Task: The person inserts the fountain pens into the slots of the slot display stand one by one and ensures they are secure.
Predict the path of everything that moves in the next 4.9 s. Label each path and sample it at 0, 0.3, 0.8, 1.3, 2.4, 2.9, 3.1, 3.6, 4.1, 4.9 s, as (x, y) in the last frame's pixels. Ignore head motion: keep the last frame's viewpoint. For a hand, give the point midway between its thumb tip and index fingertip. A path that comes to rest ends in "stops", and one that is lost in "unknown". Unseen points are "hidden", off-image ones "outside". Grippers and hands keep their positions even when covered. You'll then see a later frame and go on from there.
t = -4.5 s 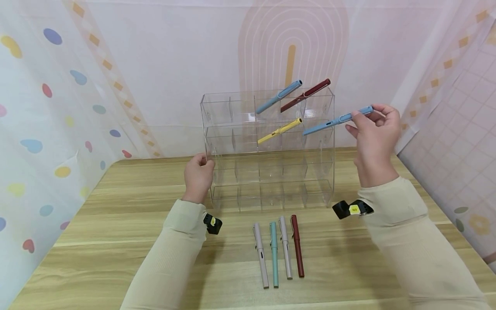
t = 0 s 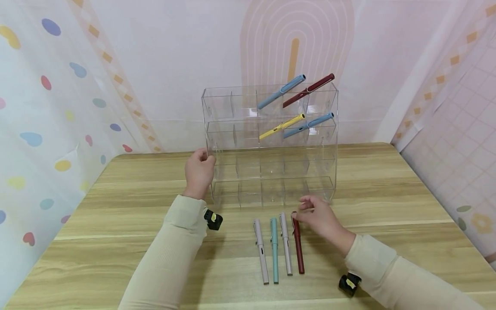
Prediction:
dark red fountain pen: (298, 244) (298, 244) (299, 243) (298, 243) (301, 236) (302, 222) (304, 214) (308, 188) (307, 166) (302, 147)
right hand: (285, 207) (283, 211) (281, 214) (279, 219) (284, 208) (290, 193) (294, 186) (306, 165) (310, 147) (311, 136)

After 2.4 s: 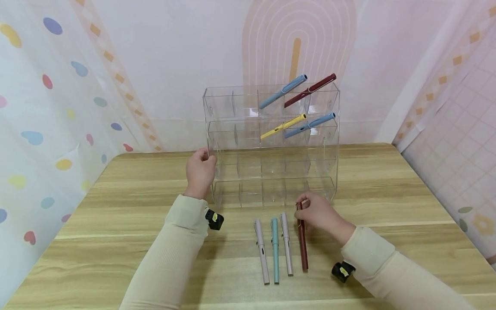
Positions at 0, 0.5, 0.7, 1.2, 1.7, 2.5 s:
dark red fountain pen: (302, 236) (303, 222) (305, 214) (309, 188) (308, 166) (304, 148)
right hand: (285, 208) (291, 193) (295, 186) (307, 165) (312, 147) (312, 136)

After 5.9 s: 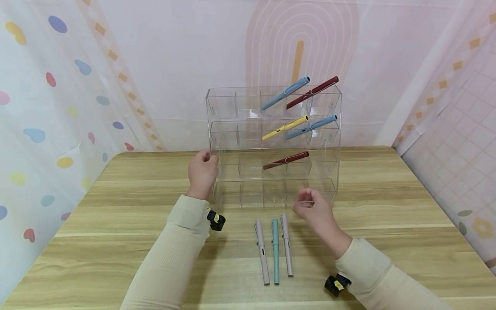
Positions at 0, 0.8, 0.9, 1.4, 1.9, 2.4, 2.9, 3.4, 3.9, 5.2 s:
pale lilac fountain pen: (288, 245) (288, 245) (288, 245) (287, 245) (290, 244) (294, 243) (298, 231) (311, 204) (328, 177) (331, 151)
right hand: (283, 200) (272, 215) (270, 216) (269, 219) (270, 222) (272, 217) (284, 201) (305, 179) (331, 158) (337, 144)

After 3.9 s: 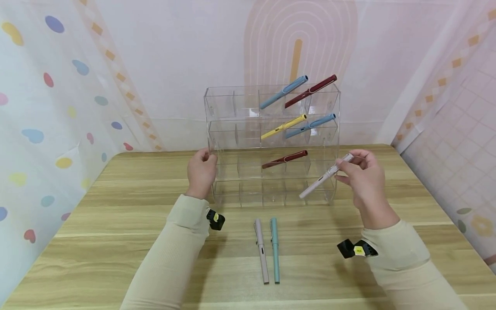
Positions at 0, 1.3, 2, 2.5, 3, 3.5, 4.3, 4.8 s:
pale lilac fountain pen: (326, 176) (329, 150) (315, 155) (311, 157) stops
right hand: (329, 157) (336, 143) (319, 149) (313, 151) (312, 152) (314, 153) (298, 189) (275, 207)

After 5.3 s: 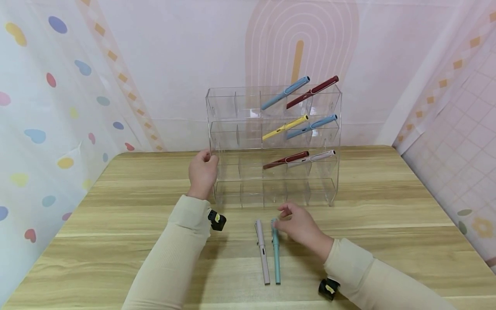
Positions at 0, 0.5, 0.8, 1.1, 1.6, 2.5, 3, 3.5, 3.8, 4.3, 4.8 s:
mint green fountain pen: (276, 251) (276, 251) (276, 250) (276, 251) (277, 250) (281, 243) (283, 221) (293, 198) (297, 187) (300, 178) (294, 181)
right hand: (263, 216) (259, 220) (258, 222) (258, 224) (257, 227) (263, 213) (275, 191) (293, 176) (301, 171) (307, 168) (298, 173)

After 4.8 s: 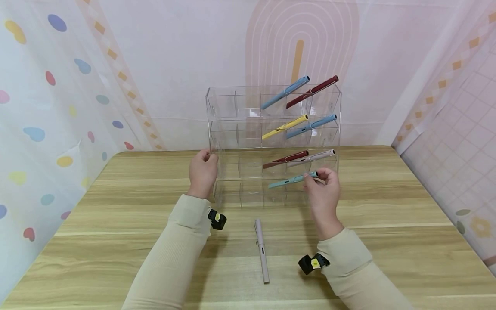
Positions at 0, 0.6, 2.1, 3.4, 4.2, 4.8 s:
mint green fountain pen: (294, 180) (286, 184) stops
right hand: (298, 173) (288, 178) (292, 186) (256, 219) (244, 224) (242, 228)

